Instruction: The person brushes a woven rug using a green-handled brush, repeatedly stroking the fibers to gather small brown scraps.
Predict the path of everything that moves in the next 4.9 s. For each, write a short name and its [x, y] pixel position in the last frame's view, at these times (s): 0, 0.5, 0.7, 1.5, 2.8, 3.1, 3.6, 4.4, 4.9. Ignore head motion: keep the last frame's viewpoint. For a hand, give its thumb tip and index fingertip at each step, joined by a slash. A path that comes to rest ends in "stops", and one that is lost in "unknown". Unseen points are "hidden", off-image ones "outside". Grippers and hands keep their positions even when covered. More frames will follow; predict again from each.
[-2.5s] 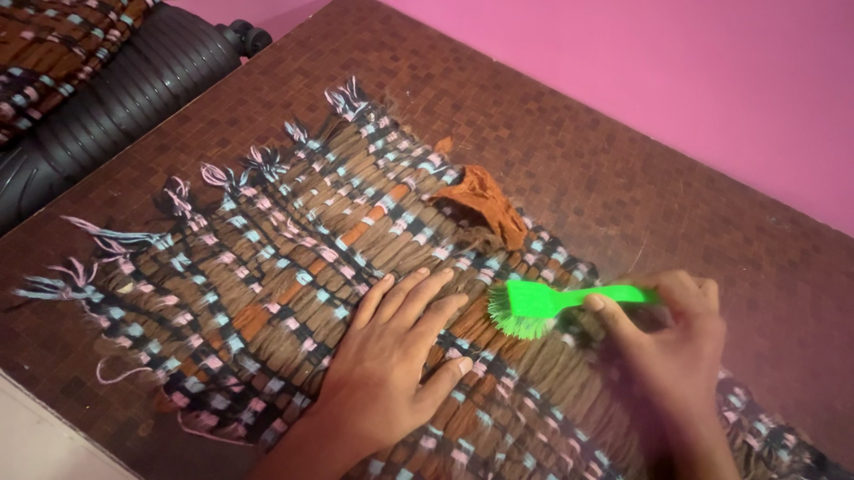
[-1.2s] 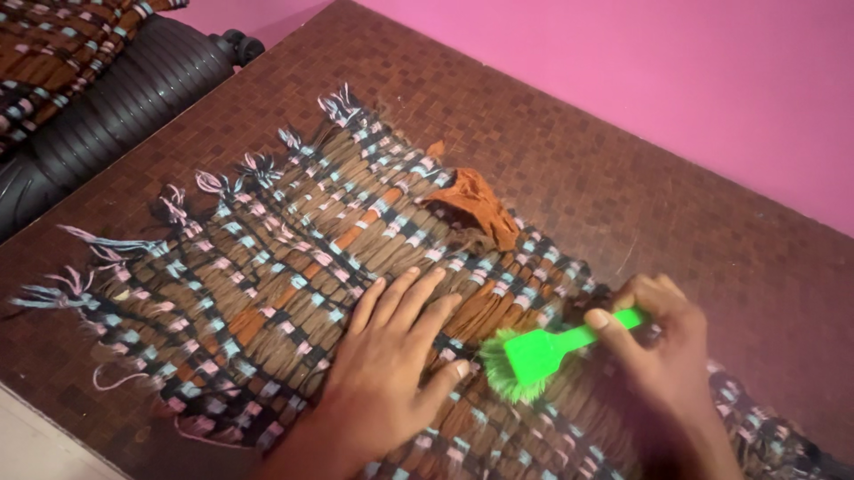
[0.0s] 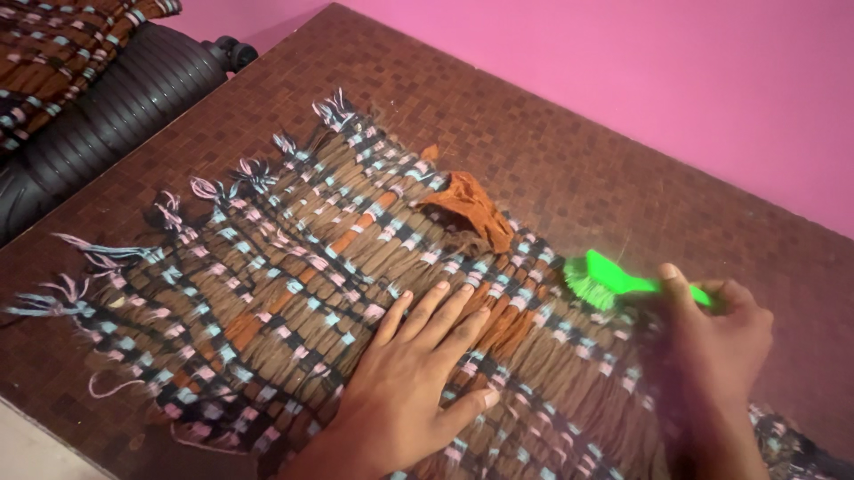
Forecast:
green scrub brush: [624, 281] [639, 302] [594, 332] [583, 368] [602, 351] [632, 319] [703, 292] [624, 370] [612, 378]
left hand: [488, 396]/[478, 305] [491, 388]/[490, 320] [503, 396]/[495, 329] [508, 423]/[498, 333] [512, 427]/[499, 344] [509, 422]/[498, 341] [500, 425]/[493, 339] [489, 396]/[503, 330] [526, 437]/[513, 355]
right hand: [667, 271]/[676, 290] [682, 284]/[676, 305] [644, 330]/[649, 326] [628, 371]/[644, 361] [641, 365]/[668, 350] [670, 333]/[707, 343] [740, 327]/[762, 346] [679, 388]/[683, 379] [661, 393]/[688, 380]

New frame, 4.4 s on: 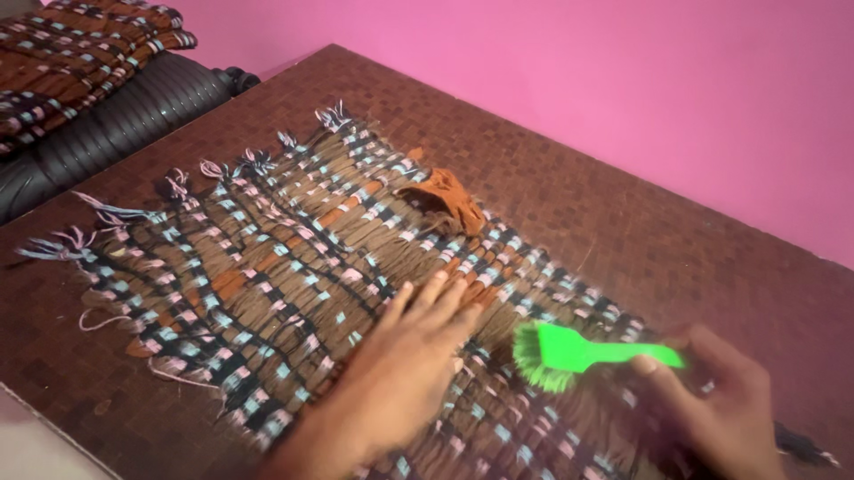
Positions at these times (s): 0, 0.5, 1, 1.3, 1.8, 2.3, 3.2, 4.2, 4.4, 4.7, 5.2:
green scrub brush: [594, 352] [582, 359] [627, 322] [660, 309] [628, 366] [596, 377] [669, 312] [608, 400] [614, 392] [623, 384] [663, 338]
left hand: [460, 366]/[473, 302] [491, 399]/[480, 322] [490, 394]/[479, 319] [489, 392]/[479, 319] [499, 408]/[476, 320] [499, 417]/[473, 322] [500, 416]/[475, 323] [536, 446]/[517, 357] [532, 449]/[517, 357] stops
right hand: [644, 364]/[650, 359] [627, 370]/[653, 357] [671, 339]/[698, 342] [703, 328]/[729, 343] [682, 376]/[684, 370] [642, 378]/[655, 373] [714, 333]/[726, 341] [658, 369]/[673, 373] [663, 360]/[670, 367] [675, 350]/[682, 356] [734, 327]/[726, 362]

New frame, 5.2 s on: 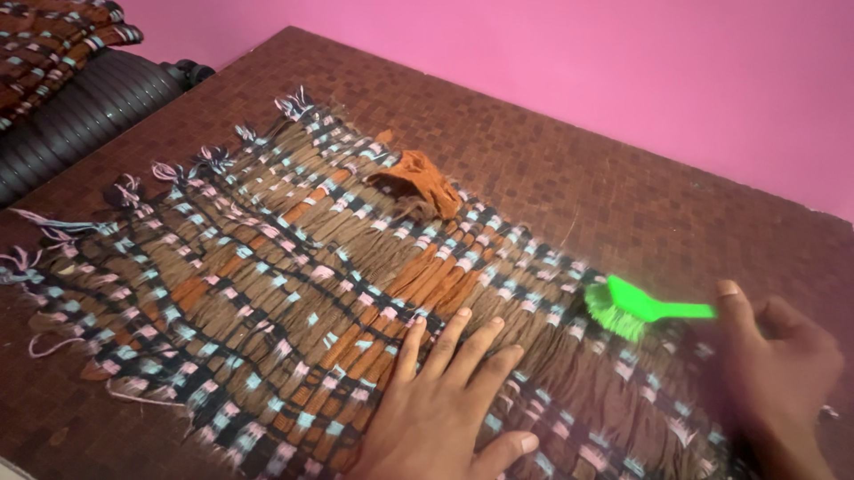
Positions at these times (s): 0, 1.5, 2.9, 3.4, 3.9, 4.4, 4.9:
green scrub brush: [659, 309] [645, 369] [676, 415] [670, 377] [690, 345] [713, 321] [752, 349]
right hand: [732, 292]/[725, 328] [722, 297]/[708, 331] [758, 313]/[721, 349] [754, 295]/[724, 334] [792, 287]/[750, 317] [835, 289]/[790, 305] [820, 310]/[802, 320]

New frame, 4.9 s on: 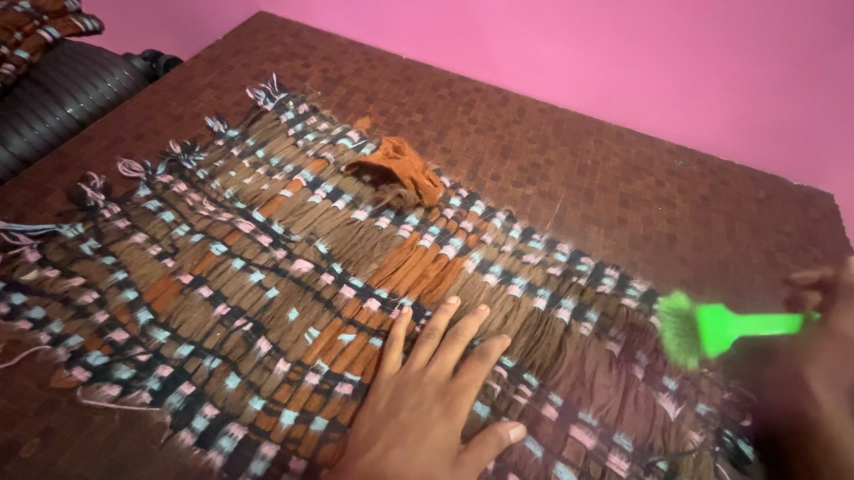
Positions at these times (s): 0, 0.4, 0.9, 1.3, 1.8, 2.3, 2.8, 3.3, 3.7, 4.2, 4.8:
green scrub brush: [735, 325] [648, 402] [669, 355] [682, 332] [706, 313] [726, 299] [716, 377] [671, 395] [691, 360] [689, 354] [707, 319]
left hand: [516, 432]/[493, 335] [512, 430]/[491, 335] [514, 428]/[492, 334] [513, 427]/[492, 335] [511, 428]/[493, 337] [510, 426]/[491, 338] [507, 424]/[490, 337] [506, 422]/[489, 336] [506, 419]/[490, 334] outside/[567, 395] [571, 471]/[569, 400]
right hand: [800, 284]/[783, 294] [717, 292]/[686, 315] [753, 268]/[727, 296] [774, 262]/[753, 287] [826, 262]/[794, 280] outside/[828, 281] [810, 280]/[766, 300] [755, 286]/[720, 311] [773, 268]/[751, 295] [718, 284]/[715, 292] [771, 260]/[782, 289]

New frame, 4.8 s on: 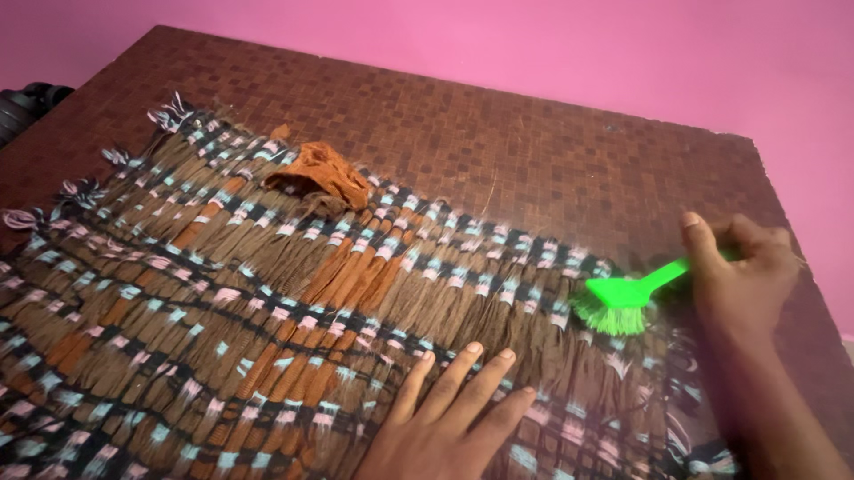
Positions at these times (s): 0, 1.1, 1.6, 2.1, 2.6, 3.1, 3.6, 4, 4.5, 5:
green scrub brush: [642, 288] [651, 365] [642, 371] [653, 333] [645, 368] [653, 336] [664, 294] [684, 259] [719, 277] [668, 380]
left hand: [526, 464]/[519, 391] [509, 459]/[504, 375] [502, 454]/[503, 374] [500, 453]/[497, 374] [554, 476]/[553, 406] [550, 478]/[550, 414] [550, 474]/[552, 414] [554, 478]/[553, 413] outside/[551, 418] outside/[564, 436]
right hand: [688, 224]/[702, 250] [701, 254]/[674, 283] [676, 260]/[665, 285] [713, 234]/[694, 271] [695, 256]/[672, 284] [722, 230]/[691, 262] [771, 216]/[729, 248] [797, 216]/[782, 242] [804, 215]/[781, 246] [703, 262]/[691, 288]

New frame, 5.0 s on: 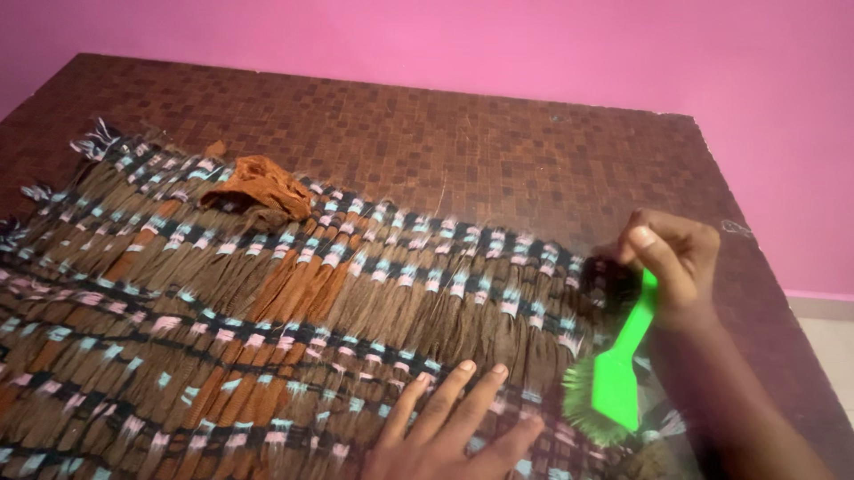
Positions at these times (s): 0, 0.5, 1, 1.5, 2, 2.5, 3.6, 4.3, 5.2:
green scrub brush: [621, 355] [615, 337] [629, 297] [642, 259] [656, 221] [648, 317] [630, 303] [643, 250] [652, 303]
left hand: outside/[527, 422] outside/[548, 433] stops
right hand: [639, 238]/[633, 264] [637, 228]/[634, 251] [700, 194]/[671, 230] [746, 187]/[705, 215] [798, 190]/[753, 209] [712, 199]/[677, 218] [678, 200]/[660, 229] [745, 186]/[708, 213] [709, 201]/[684, 228]

